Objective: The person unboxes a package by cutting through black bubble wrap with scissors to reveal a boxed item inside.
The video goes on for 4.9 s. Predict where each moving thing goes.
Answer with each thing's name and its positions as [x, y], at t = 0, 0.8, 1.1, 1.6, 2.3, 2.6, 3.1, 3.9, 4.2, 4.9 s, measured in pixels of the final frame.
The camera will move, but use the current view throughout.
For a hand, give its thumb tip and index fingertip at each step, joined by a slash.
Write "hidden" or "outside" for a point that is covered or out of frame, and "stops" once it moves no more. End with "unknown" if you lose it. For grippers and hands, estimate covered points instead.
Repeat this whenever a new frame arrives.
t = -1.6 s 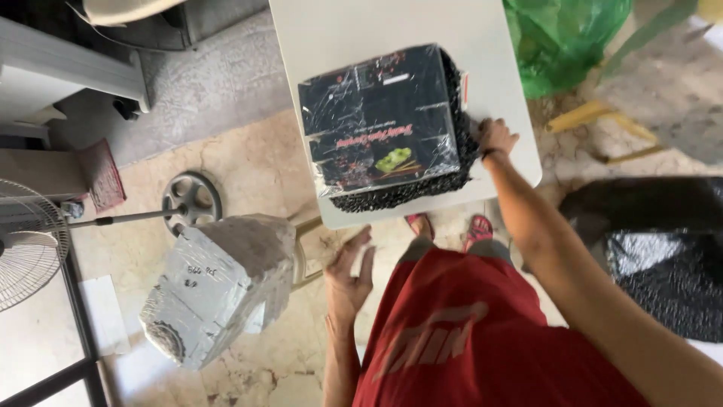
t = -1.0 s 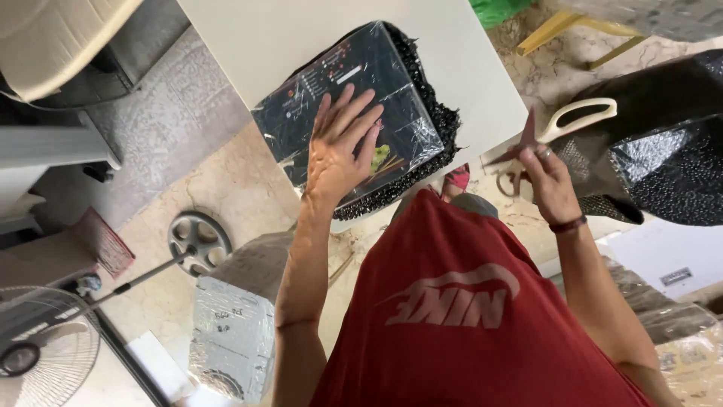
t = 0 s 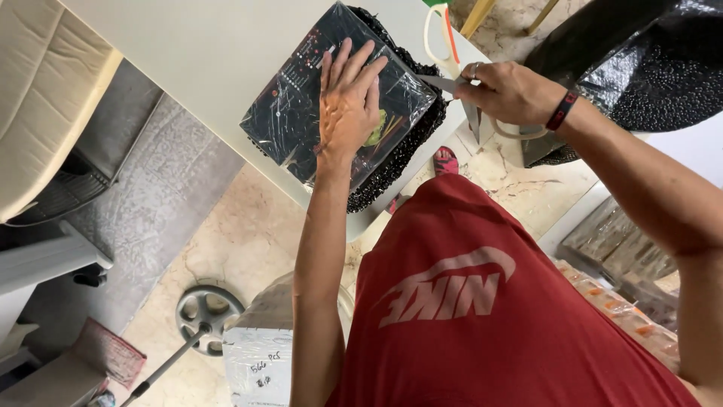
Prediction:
white and orange scissors: [463, 86] [465, 76] [461, 77] [455, 78] [461, 84] [484, 90] [485, 83] [473, 69] [462, 71] [449, 80]
black box in film and bubble wrap: [342, 106] [342, 106] [342, 106] [349, 105] [355, 109] [359, 110] [359, 110] [353, 101] [346, 101] [351, 97]
left hand: [374, 77]/[384, 57] [368, 79]/[385, 59] [369, 80]/[385, 60] [375, 85]/[392, 60] [382, 94]/[411, 81] [389, 98]/[412, 87] [421, 105]/[412, 93] [428, 100]/[420, 98] [420, 106]/[421, 104] [437, 114]/[436, 110]
right hand: [460, 90]/[465, 97] [462, 72]/[480, 92] [456, 72]/[470, 88] [456, 76]/[457, 89] [462, 86]/[460, 101] [484, 93]/[479, 103] [484, 84]/[480, 96] [482, 75]/[472, 76] [468, 80]/[469, 79] [452, 87]/[457, 92]

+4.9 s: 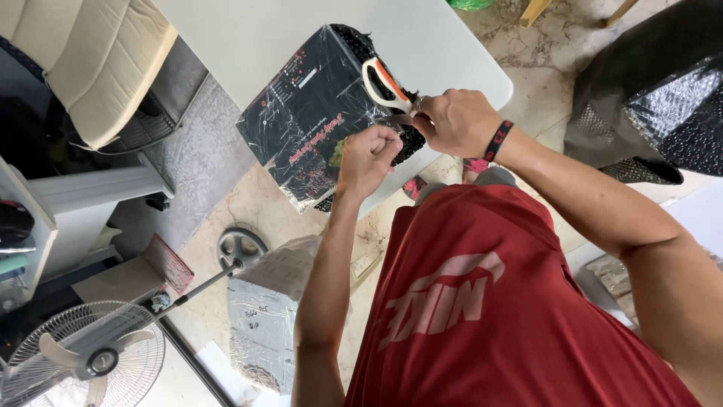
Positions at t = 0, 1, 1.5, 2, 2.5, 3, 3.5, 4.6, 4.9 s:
white and orange scissors: [416, 114] [426, 157] [421, 162] [426, 167] [421, 160] [417, 149] hidden [425, 132] [470, 61]
black box in film and bubble wrap: [324, 118] [328, 126] [328, 137] [326, 133] [322, 132] [322, 135] [326, 137] [333, 125] [333, 125]
left hand: [398, 146]/[398, 141] [375, 144]/[379, 143] [375, 162]/[376, 160] [375, 160]/[382, 157] [372, 163]/[374, 164] [372, 162]/[372, 160] [382, 156]/[383, 132] [382, 127]/[379, 128] [377, 125]/[375, 129]
right hand: [415, 123]/[425, 125] [421, 163]/[419, 168] [417, 169]/[415, 174] [431, 173]/[424, 159] [423, 167]/[414, 151] [419, 159]/[409, 136] unknown

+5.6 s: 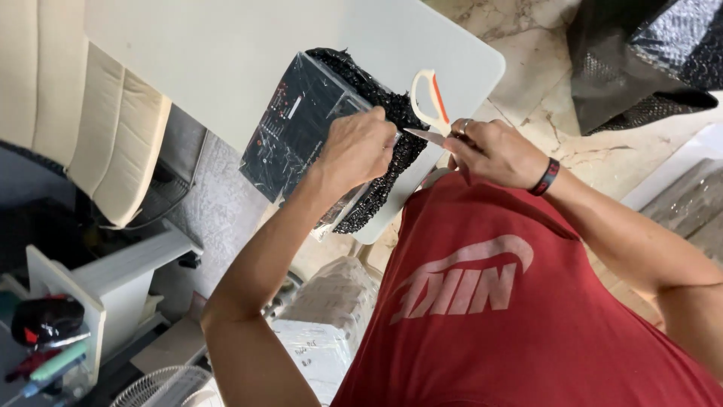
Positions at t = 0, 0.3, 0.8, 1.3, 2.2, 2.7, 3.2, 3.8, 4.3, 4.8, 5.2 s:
white and orange scissors: [447, 137] [422, 156] [426, 187] [430, 187] [393, 81] [390, 123] [389, 128] [435, 144] [410, 135] [401, 140] [402, 161]
black box in film and bubble wrap: [328, 138] [324, 142] [320, 151] [326, 156] [316, 148] [310, 142] [311, 146] [320, 142] [326, 135] [335, 152] [337, 157]
left hand: [386, 149]/[382, 146] [384, 154]/[385, 155] [378, 161]/[377, 159] [379, 152]/[377, 157] [351, 136]/[355, 136] [349, 111]/[355, 120] [350, 113]/[355, 120] [345, 114]/[358, 118] [359, 114]/[368, 110] [349, 125]/[360, 137] [346, 127]/[358, 139]
right hand: [445, 142]/[452, 155] [415, 158]/[422, 173] [421, 198]/[424, 216] [427, 186]/[426, 196] [384, 82]/[384, 86] [383, 126]/[387, 138] [382, 135]/[386, 138] [425, 156]/[434, 155] [407, 140]/[408, 143] [395, 146]/[395, 147] [398, 163]/[399, 158]

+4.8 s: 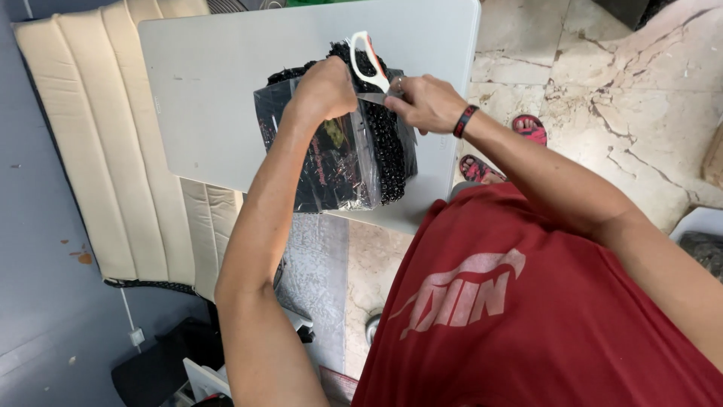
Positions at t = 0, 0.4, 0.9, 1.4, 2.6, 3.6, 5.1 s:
white and orange scissors: [390, 95] [400, 112] [394, 108] [394, 117] [396, 113] [361, 117] [370, 124]
black box in film and bubble wrap: [334, 133] [335, 134] [335, 141] [341, 141] [338, 138] [311, 150] [314, 147]
left hand: [337, 104]/[348, 107] [333, 106]/[342, 105] [334, 109]/[352, 111] [339, 108]/[356, 112] [344, 124]/[345, 112] [336, 130]/[336, 118] [341, 133]/[340, 124]
right hand: [386, 101]/[390, 106] [395, 114]/[398, 114] [389, 113]/[395, 118] [389, 123]/[392, 132] [386, 125]/[393, 126] [352, 121]/[358, 133] [366, 133]/[384, 143]

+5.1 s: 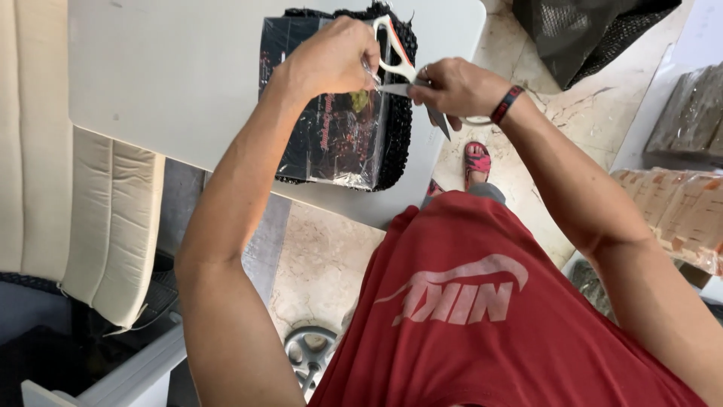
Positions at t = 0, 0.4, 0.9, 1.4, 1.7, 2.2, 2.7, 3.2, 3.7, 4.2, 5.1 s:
white and orange scissors: [413, 84] [447, 112] [449, 98] [419, 101] [420, 111] [405, 105] [398, 113] [420, 152] [440, 140] [414, 149] [458, 158]
black box in film and bubble wrap: [336, 99] [337, 101] [340, 106] [341, 100] [339, 103] [338, 102] [338, 106] [340, 104] [341, 110] [341, 111] [340, 117]
left hand: [373, 90]/[373, 79] [367, 86]/[366, 79] [388, 117]/[370, 103] [378, 119]/[364, 114] [360, 113]/[364, 118] [365, 114]/[367, 116] [369, 119]/[366, 122] [371, 123]/[362, 118] [368, 164]/[369, 143] [355, 149]/[362, 150] [339, 158]/[353, 156]
right hand: [407, 92]/[421, 109] [443, 123]/[454, 134] [444, 99]/[449, 116] [414, 107]/[422, 123] [415, 123]/[418, 134] [396, 109]/[417, 125] [397, 122]/[400, 134] [417, 159]/[424, 174] [432, 147]/[439, 164] [408, 158]/[412, 175] [447, 168]/[453, 184]

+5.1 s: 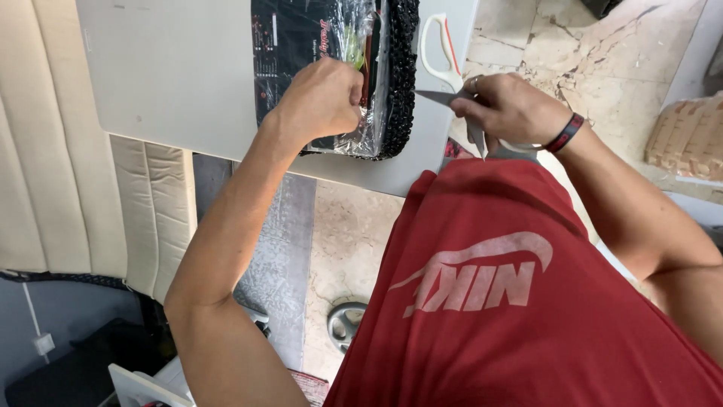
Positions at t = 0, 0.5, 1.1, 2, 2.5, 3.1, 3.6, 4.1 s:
white and orange scissors: [462, 95] [400, 108] [388, 121] [409, 130] [406, 144] [397, 122] [409, 103] hidden
black box in film and bubble wrap: [332, 68] [333, 69] [333, 80] [336, 94] [331, 94] [332, 98] [329, 92] [322, 105]
left hand: [337, 114]/[351, 110] [355, 126]/[355, 124] [358, 128]/[356, 128] [352, 143]/[358, 141] [358, 144]/[357, 149] [367, 148]/[360, 147] [363, 148]/[358, 146] [353, 141]/[367, 146]
right hand: [451, 107]/[460, 125] [399, 115]/[405, 127] [387, 134]/[399, 150] [406, 136]/[418, 147] [412, 153]/[427, 158] [402, 132]/[418, 135] [405, 115]/[422, 124] unknown

